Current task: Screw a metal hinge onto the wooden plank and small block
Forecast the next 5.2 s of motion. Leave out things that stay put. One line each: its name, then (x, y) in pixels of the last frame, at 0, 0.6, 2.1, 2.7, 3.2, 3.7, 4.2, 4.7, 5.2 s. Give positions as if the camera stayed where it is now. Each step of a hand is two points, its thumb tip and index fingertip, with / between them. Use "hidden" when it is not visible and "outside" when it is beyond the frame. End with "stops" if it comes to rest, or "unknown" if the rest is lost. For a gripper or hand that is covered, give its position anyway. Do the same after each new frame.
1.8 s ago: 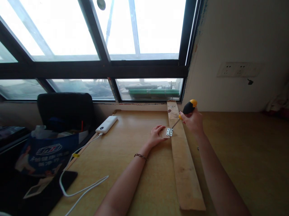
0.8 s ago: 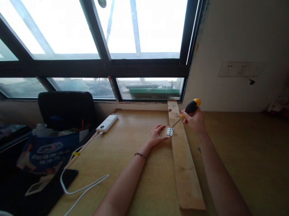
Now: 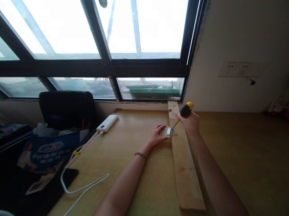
black and yellow screwdriver: (184, 113) (184, 113) (181, 115) (181, 115) (179, 115) (181, 116) (213, 146) (226, 168) (227, 167)
left hand: (168, 139)/(166, 127) (168, 139)/(167, 127) (168, 139)/(166, 126) (168, 139)/(166, 126) (168, 139)/(166, 126) (168, 140)/(166, 126) (168, 140)/(166, 128) (168, 142)/(166, 127) (159, 160)/(159, 150)
right hand: (177, 114)/(183, 115) (176, 114)/(182, 114) (173, 115)/(177, 116) (174, 115)/(179, 115) (172, 116)/(178, 116) (174, 114)/(182, 115) (213, 145)/(208, 138) (234, 165)/(219, 161) (241, 168)/(223, 162)

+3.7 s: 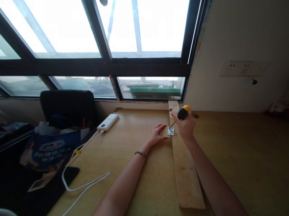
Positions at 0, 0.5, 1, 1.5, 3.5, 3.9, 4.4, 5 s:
black and yellow screwdriver: (182, 115) (213, 146) (226, 167) stops
left hand: (168, 139)/(166, 126) (168, 139)/(167, 127) (168, 141)/(166, 126) (159, 160)/(159, 149) unknown
right hand: (174, 113)/(183, 114) (213, 145)/(209, 138) (234, 164)/(219, 160) (241, 167)/(223, 162) unknown

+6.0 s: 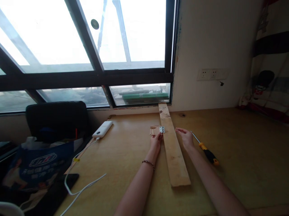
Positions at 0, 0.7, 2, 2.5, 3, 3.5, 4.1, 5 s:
right hand: (176, 130)/(177, 129) (162, 130)/(161, 129) (162, 131)/(162, 132) (166, 130)/(165, 128) (188, 141)/(188, 139) (183, 134)/(182, 133) (165, 130)/(165, 129) (165, 132)/(165, 131)

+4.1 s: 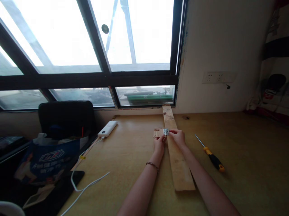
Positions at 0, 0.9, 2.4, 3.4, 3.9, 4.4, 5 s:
black and yellow screwdriver: (211, 157) (211, 157) (211, 157) (159, 133) (133, 121) (141, 116) (146, 116)
small wooden block: (158, 133) (159, 134) (160, 136) (163, 141) (160, 137) (160, 134) (158, 133)
left hand: (164, 135)/(162, 134) (165, 134)/(162, 133) (164, 138)/(165, 137) (173, 177)/(179, 167) (141, 120)/(140, 120) (146, 113)/(147, 114) (154, 116)/(152, 118)

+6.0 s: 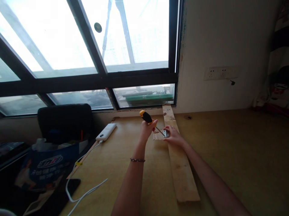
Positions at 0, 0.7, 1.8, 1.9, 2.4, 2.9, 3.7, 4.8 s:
black and yellow screwdriver: (149, 120) (152, 121) (157, 120) (154, 119) (150, 118) (153, 118) (158, 119) (159, 119)
left hand: (158, 120)/(156, 123) (161, 124)/(158, 124) (165, 124)/(159, 118) (162, 123)/(157, 118) (157, 121)/(152, 118) (160, 122)/(156, 119) (164, 124)/(160, 120) (164, 124)/(158, 119)
right hand: (164, 140)/(164, 129) (164, 140)/(164, 129) (164, 140)/(164, 129) (164, 140)/(164, 129) (165, 141)/(163, 126) (169, 137)/(167, 125) stops

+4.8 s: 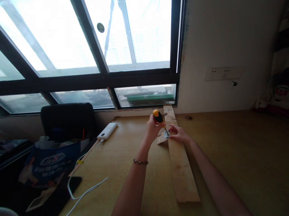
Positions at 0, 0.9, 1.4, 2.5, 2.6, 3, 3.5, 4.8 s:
black and yellow screwdriver: (159, 119) (164, 121) (165, 122) (159, 128) (158, 130) (158, 128) (155, 120) (157, 121)
left hand: (165, 124)/(159, 119) (170, 126)/(163, 115) (171, 128)/(167, 119) (166, 135)/(167, 126) (165, 137)/(166, 131) (163, 135)/(165, 129) (161, 125)/(159, 118) (162, 125)/(160, 119)

